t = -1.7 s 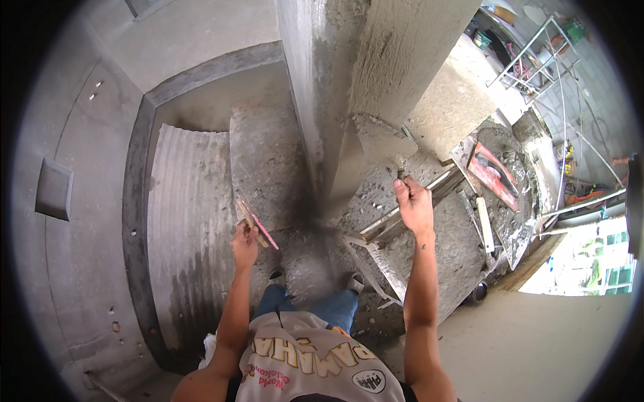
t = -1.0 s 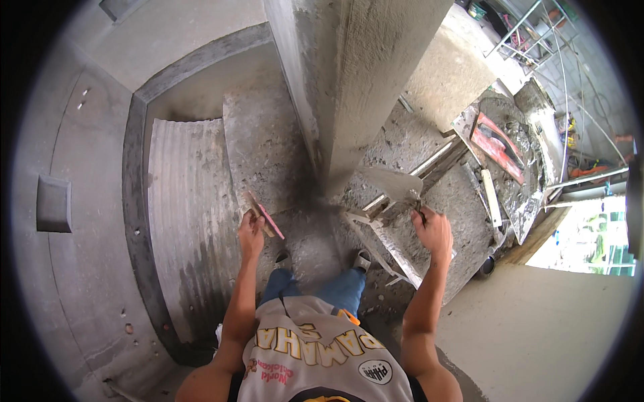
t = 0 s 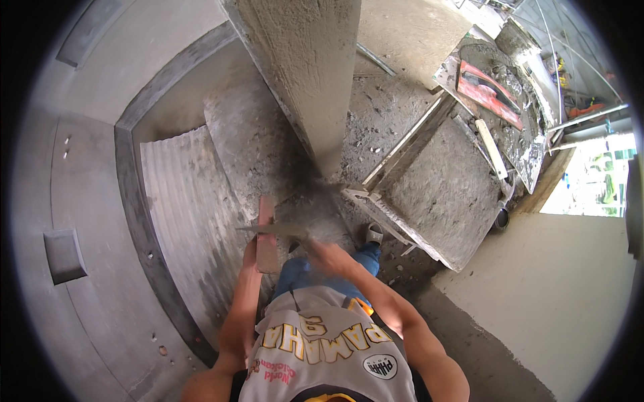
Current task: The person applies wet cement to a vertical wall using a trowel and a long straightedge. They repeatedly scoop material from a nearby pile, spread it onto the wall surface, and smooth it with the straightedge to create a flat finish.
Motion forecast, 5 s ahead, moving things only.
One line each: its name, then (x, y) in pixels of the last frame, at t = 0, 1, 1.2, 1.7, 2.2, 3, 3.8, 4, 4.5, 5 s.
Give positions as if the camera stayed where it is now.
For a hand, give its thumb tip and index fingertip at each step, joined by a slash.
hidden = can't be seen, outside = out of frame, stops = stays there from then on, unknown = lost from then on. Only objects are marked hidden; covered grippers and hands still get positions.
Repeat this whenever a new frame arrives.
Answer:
pointed masonry trowel: (282, 230) (252, 213) (254, 219) (291, 251) (221, 233) (218, 239) (227, 215) (243, 206) (218, 211) (217, 228)
long finishing trowel with wooden handle: (267, 237) (261, 222) (278, 234) (288, 227) (355, 140) (361, 122) (345, 155) (318, 183) (275, 223) (262, 227)
left hand: (258, 232)/(264, 224) (268, 241)/(274, 235) (269, 239)/(281, 235) (285, 240)/(291, 241) (220, 248)/(230, 253) (217, 252)/(225, 259) (231, 240)/(231, 243) (251, 233)/(252, 237) (245, 228)/(248, 215) (251, 242)/(247, 227)
right hand: (312, 258)/(310, 246) (266, 246)/(266, 239) (279, 253)/(273, 239) (300, 241)/(305, 227) (341, 157)/(352, 151) (338, 137)/(353, 131) (338, 163)/(345, 163) (316, 199)/(322, 200) (257, 235)/(255, 224) (270, 265)/(263, 246)

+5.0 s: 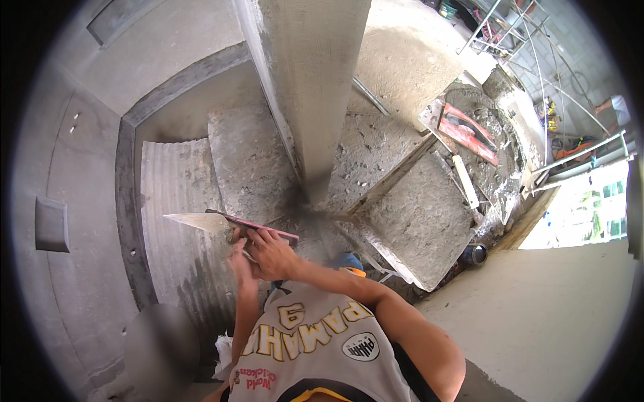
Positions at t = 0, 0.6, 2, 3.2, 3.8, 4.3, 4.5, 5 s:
pointed masonry trowel: (212, 223) (234, 200) (319, 180) (320, 174) (319, 170) (319, 182) (319, 184) (317, 172)
long finishing trowel with wooden handle: (254, 227) (262, 222) (294, 162) (291, 163) (286, 157) (296, 173) (296, 175) (289, 158)
left hand: (241, 241)/(239, 228) (246, 238)/(260, 233) (294, 171)/(289, 162) (292, 169)/(288, 165) (290, 165)/(286, 159) (296, 176)/(292, 174) (295, 178)/(292, 174) (289, 164)/(283, 157)
right hand: (256, 263)/(252, 245) (257, 255)/(261, 244) (324, 197)/(328, 191) (325, 186)/(328, 181) (326, 181)/(330, 176) (325, 191)/(327, 186) (325, 193)/(327, 190) (327, 179)/(330, 176)

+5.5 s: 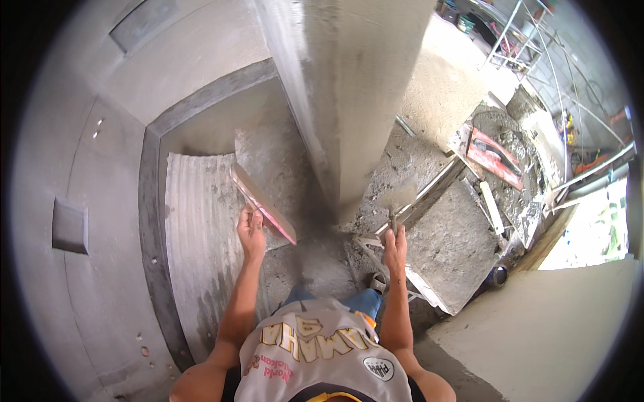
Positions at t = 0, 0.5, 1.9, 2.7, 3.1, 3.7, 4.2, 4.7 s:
pointed masonry trowel: (396, 201) (323, 231) (388, 134) (343, 240) (356, 229) (382, 156) (310, 180) (325, 177)
long finishing trowel with wooden handle: (263, 205) (273, 240) (265, 251) (311, 256) (259, 241) (263, 242) (248, 246) (237, 255)
left hand: (259, 211)/(260, 202) (267, 241)/(273, 231) (249, 250)/(254, 242) (307, 250)/(319, 243) (261, 236)/(267, 221) (258, 242)/(259, 224) (244, 244)/(246, 233) (238, 250)/(235, 237)
right hand: (389, 229)/(388, 224) (334, 268)/(338, 251) (407, 176)/(410, 171) (349, 274)/(353, 259) (362, 271)/(368, 260) (387, 208)/(390, 197) (310, 222)/(308, 226) (310, 216)/(306, 225)

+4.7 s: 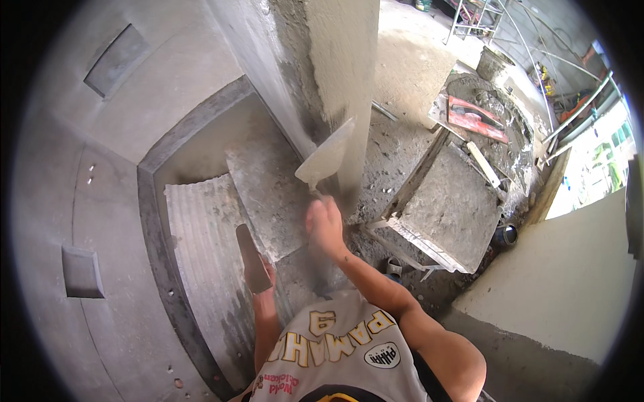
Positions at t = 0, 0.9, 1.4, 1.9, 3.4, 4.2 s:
pointed masonry trowel: (322, 163) (287, 236) (347, 239) (358, 242) (389, 153) (337, 193)
long finishing trowel with wooden handle: (254, 258) (276, 255) (266, 241) (286, 244) (282, 178) (272, 236)
left hand: (253, 253)/(248, 242) (281, 246)/(290, 239) (266, 238)/(270, 229) (287, 241)/(293, 236) (278, 189)/(281, 184) (268, 242)/(269, 239)
right hand: (315, 200)/(313, 211) (319, 264)/(316, 247) (363, 272)/(364, 258) (368, 270)/(370, 258) (384, 202)/(386, 192) (357, 235)/(362, 214)

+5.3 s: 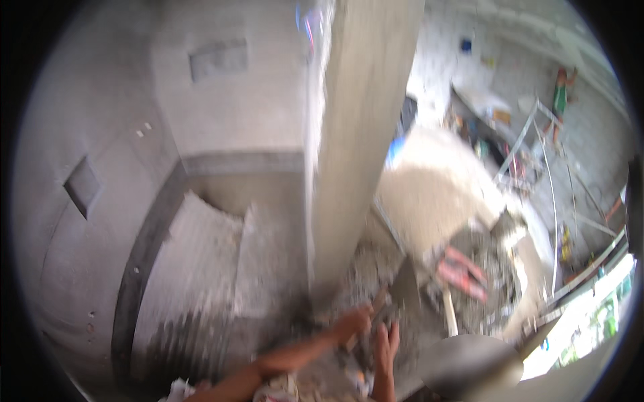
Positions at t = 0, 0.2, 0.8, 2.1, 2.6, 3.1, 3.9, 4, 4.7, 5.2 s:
pointed masonry trowel: (404, 289) (414, 304) hidden (259, 283) (262, 286) (262, 285) (262, 285) (262, 285) (272, 280) (326, 258)
long finishing trowel with wooden handle: (368, 317) hidden hidden (364, 186) (360, 197) (358, 198) (356, 198) (356, 198) (355, 197) (362, 200)
left hand: (370, 330)/(374, 322) (396, 335)/(395, 332) (342, 285)/(344, 282) (257, 308)/(258, 315) (259, 310)/(259, 319) (260, 309)/(260, 318) (260, 309)/(260, 320) (260, 309)/(260, 320) (267, 306)/(266, 313) (312, 281)/(316, 286)
right hand: (388, 330)/(388, 325) (401, 330)/(403, 325) (400, 343)/(402, 345) (350, 216)/(363, 213) (345, 224)/(358, 223) (344, 225)/(356, 224) (343, 225)/(355, 218) (342, 225)/(355, 219) (343, 223)/(354, 218) (345, 225)/(360, 225)

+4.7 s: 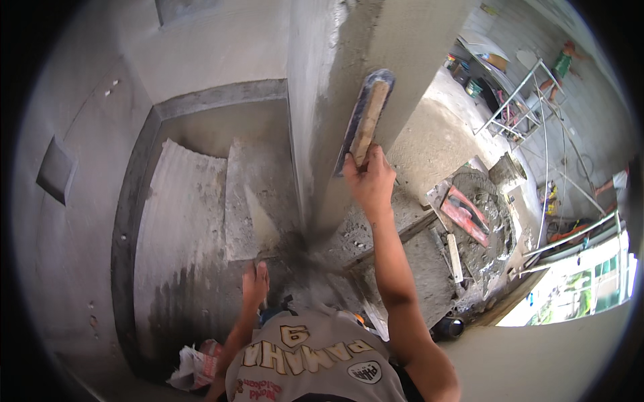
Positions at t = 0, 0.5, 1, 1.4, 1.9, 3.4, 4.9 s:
pointed masonry trowel: (264, 229) (329, 199) (331, 189) (327, 191) (329, 195) (321, 200) (330, 188)
long finishing trowel with wooden handle: (365, 123) (377, 127) (381, 127) (382, 129) (382, 128) (379, 129) (385, 118)
left hand: (263, 262)/(263, 269) (315, 229)/(318, 232) (318, 218)/(321, 221) (315, 220)/(321, 227) (314, 225)/(319, 233) (310, 230)/(313, 230) (315, 219)/(316, 221)

